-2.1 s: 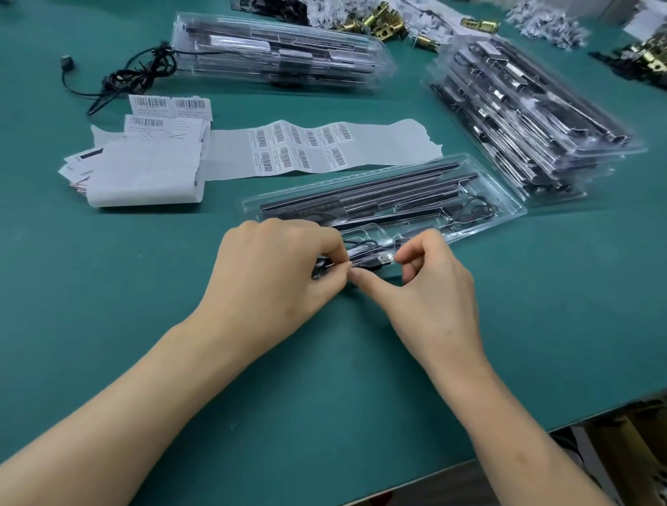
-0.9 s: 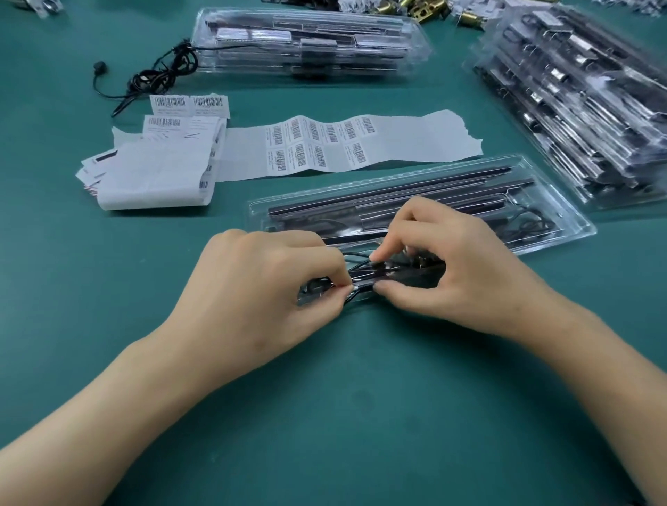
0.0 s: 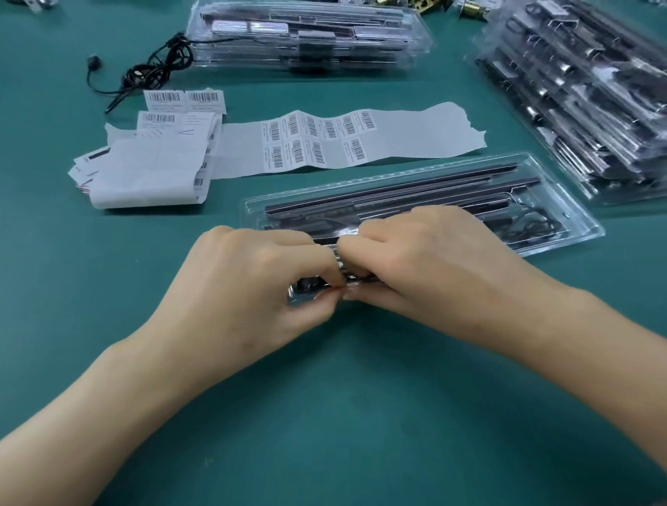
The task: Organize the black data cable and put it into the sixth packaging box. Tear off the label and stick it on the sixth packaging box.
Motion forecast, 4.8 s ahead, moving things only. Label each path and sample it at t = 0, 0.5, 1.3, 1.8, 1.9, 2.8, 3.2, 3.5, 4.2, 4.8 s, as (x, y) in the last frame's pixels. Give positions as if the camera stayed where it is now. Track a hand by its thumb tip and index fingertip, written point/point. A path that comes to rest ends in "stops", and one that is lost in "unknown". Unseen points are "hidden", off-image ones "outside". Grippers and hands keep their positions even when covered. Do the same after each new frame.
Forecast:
black data cable: (318, 284) (352, 268) (370, 263) (371, 263) (370, 263) (377, 256) (379, 259) (375, 259) (347, 275) (347, 275)
white barcode label strip: (318, 140) (318, 140) (318, 140) (318, 140) (318, 140) (318, 140) (318, 140) (318, 140) (318, 140) (333, 150)
left hand: (333, 288)/(337, 292) (344, 308)/(338, 305) (360, 271)/(343, 286) (360, 265)/(345, 278) (359, 265)/(344, 278) (366, 260)/(348, 272) (368, 266)/(355, 278) (362, 293)/(376, 276) (347, 115)/(346, 87) (378, 117)/(376, 79)
right hand: (346, 286)/(370, 272) (406, 284)/(401, 275) (405, 309)/(396, 285) (402, 320)/(386, 287) (407, 343)/(390, 294) (385, 320)/(390, 235) (399, 339)/(401, 242) (424, 311)/(406, 296) (367, 160)/(362, 167) (373, 155)/(368, 162)

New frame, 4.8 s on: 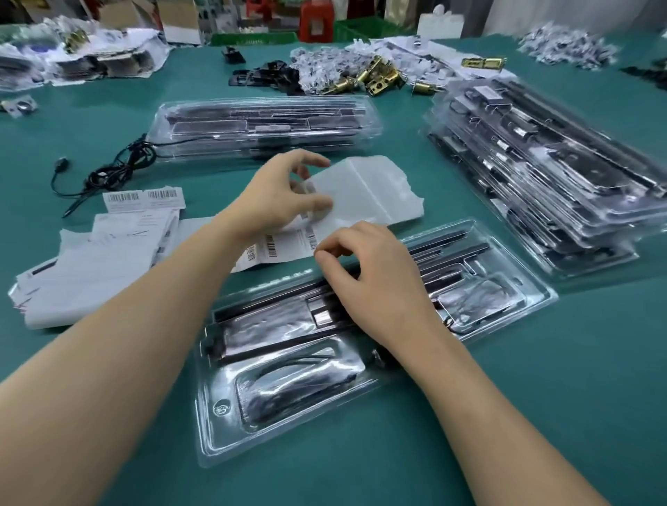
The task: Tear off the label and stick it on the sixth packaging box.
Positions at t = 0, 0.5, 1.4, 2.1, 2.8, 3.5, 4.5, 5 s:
white barcode label strip: (292, 236) (276, 231) (276, 247) (274, 248) (272, 247) (270, 232) stops
small white printed product card: hidden hidden hidden hidden hidden hidden (128, 257) (117, 272)
left hand: (332, 204)/(328, 169) (301, 164)/(312, 149) (297, 205)/(296, 205) (293, 207)/(291, 201) (281, 200)/(284, 200) (177, 216)/(176, 206) (122, 295)/(119, 251) (116, 282)/(127, 264)
right hand: (322, 251)/(319, 257) (302, 186)/(314, 186) (306, 202)/(313, 198) (307, 201)/(315, 202) (309, 199)/(317, 200) (367, 179)/(386, 189) (135, 254)/(152, 241) (142, 248)/(161, 258)

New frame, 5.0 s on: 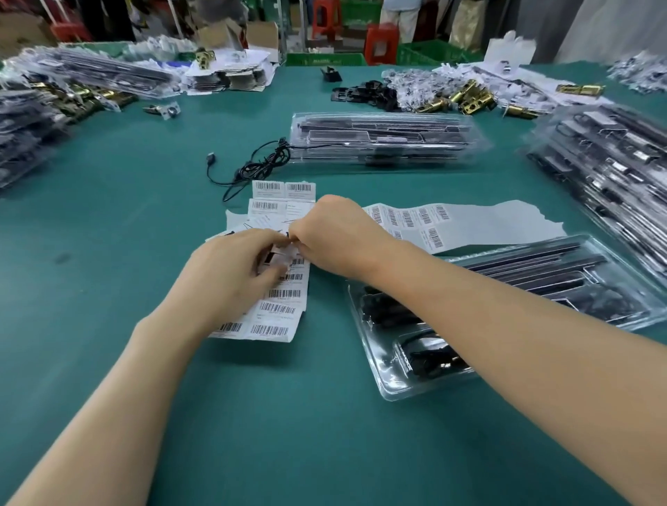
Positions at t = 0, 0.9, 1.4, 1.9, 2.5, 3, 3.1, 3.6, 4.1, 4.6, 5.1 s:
small white printed product card: (283, 246) (474, 278) (572, 381) (545, 369) (545, 378) (510, 373) (502, 370) (493, 366) (494, 362) stops
left hand: (289, 253)/(293, 241) (456, 283)/(463, 282) (503, 379)/(487, 351) (489, 352)/(475, 360) (495, 350)/(478, 359) (498, 355)/(484, 363) (497, 354)/(483, 362) (496, 352)/(481, 361) (495, 352)/(478, 360) stops
right hand: (301, 229)/(312, 240) (579, 229)/(507, 260) (587, 376)/(567, 381) (531, 378)/(529, 369) (526, 390)/(519, 373) (497, 372)/(478, 379) (524, 374)/(501, 378) (515, 369)/(509, 369) (529, 363)/(525, 364) (513, 358)/(514, 357) (517, 363)/(552, 373)

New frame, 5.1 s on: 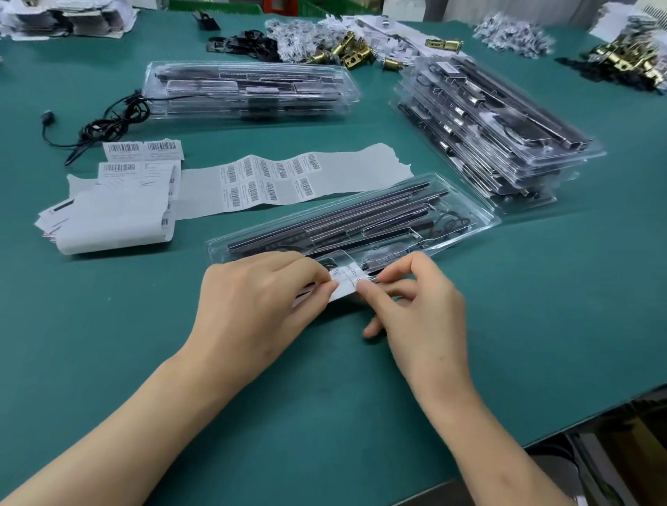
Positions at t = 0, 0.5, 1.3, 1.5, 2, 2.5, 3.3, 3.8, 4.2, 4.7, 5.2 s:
clear plastic packaging box: (352, 237) (354, 237) (354, 238) (354, 237) (356, 237) (356, 238) (354, 240) (355, 240) (358, 239) (360, 239) (372, 250)
small white printed product card: (342, 282) (335, 285) (334, 286) (335, 286) (335, 281) (335, 282) (330, 285) (327, 286) (327, 286) (320, 293) (321, 288)
left hand: (329, 274)/(319, 285) (327, 280)/(318, 289) (321, 276)/(313, 283) (320, 277)/(310, 284) (314, 278)/(311, 282) (312, 277)/(310, 281) (319, 278)/(308, 287) (318, 279)/(303, 292) (321, 285)/(305, 297) (292, 307)/(294, 303) (261, 298)/(273, 298)
right hand: (360, 282)/(385, 284) (344, 290)/(348, 275) (317, 298)/(329, 282) (318, 297)/(330, 283) (321, 290)/(330, 280) (320, 286)/(330, 279) (323, 277)/(332, 271) (357, 275)/(352, 273) (339, 273)/(355, 277) (359, 276)/(362, 289) (349, 277)/(351, 284)

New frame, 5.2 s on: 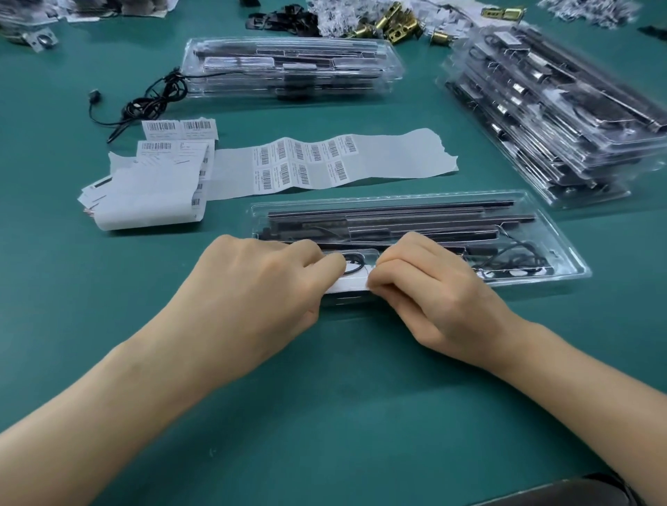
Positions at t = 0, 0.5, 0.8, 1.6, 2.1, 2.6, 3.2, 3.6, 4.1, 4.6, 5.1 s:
clear plastic packaging box: (409, 242) (401, 239) (399, 238) (387, 234) (381, 235) (381, 236) stops
small white printed product card: (350, 280) (360, 282) (354, 284) (363, 275) (363, 280) (393, 309) (416, 296) (432, 312) (423, 300) (411, 307) (408, 307)
left hand: (287, 286)/(299, 287) (290, 299)/(310, 297) (325, 280)/(323, 293) (340, 271)/(325, 290) (339, 273)/(321, 290) (338, 275)/(326, 290) (337, 273)/(326, 289) (339, 270)/(328, 289) (336, 270)/(329, 290) (332, 269)/(326, 287) (334, 272)/(328, 293)
right hand: (381, 270)/(382, 278) (382, 270)/(376, 260) (361, 266)/(375, 267) (410, 293)/(397, 283) (392, 291)/(390, 273) (437, 315)/(435, 336) (427, 304)/(420, 308) (438, 315)/(427, 304) (431, 304)/(423, 290) (396, 308)/(419, 295) (395, 310)/(412, 300)

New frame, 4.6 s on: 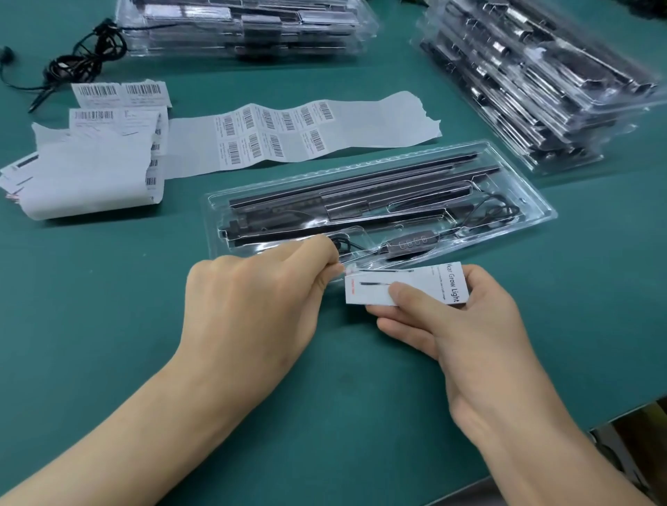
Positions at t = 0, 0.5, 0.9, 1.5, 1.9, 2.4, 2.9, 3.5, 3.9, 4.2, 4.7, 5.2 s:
clear plastic packaging box: (375, 212) (378, 213) (380, 212) (378, 212) (374, 211) (377, 210) (377, 214) (378, 216) (381, 216) (384, 218) stops
small white printed product card: (406, 285) (402, 285) (408, 282) (385, 280) (362, 275) (354, 275) (350, 266) (345, 265) (344, 265) (343, 266) (339, 264) (340, 271)
left hand: (321, 250)/(314, 270) (323, 253)/(317, 277) (326, 253)/(320, 273) (327, 253)/(320, 272) (330, 249)/(323, 272) (334, 259)/(327, 274) (333, 262)/(325, 277) (333, 269)/(323, 282) (332, 270)/(320, 281) (331, 270)/(319, 280) (331, 270)/(319, 280) (331, 264)/(320, 274)
right hand: (391, 287)/(414, 272) (390, 289)/(407, 278) (396, 281)/(408, 265) (375, 276)/(377, 266) (374, 281)/(369, 292) (371, 277)/(379, 276) (376, 275)/(420, 257) (374, 284)/(372, 249) (365, 284)/(364, 255) (360, 271)/(364, 262) (360, 248)/(384, 266) (359, 239)/(363, 252)

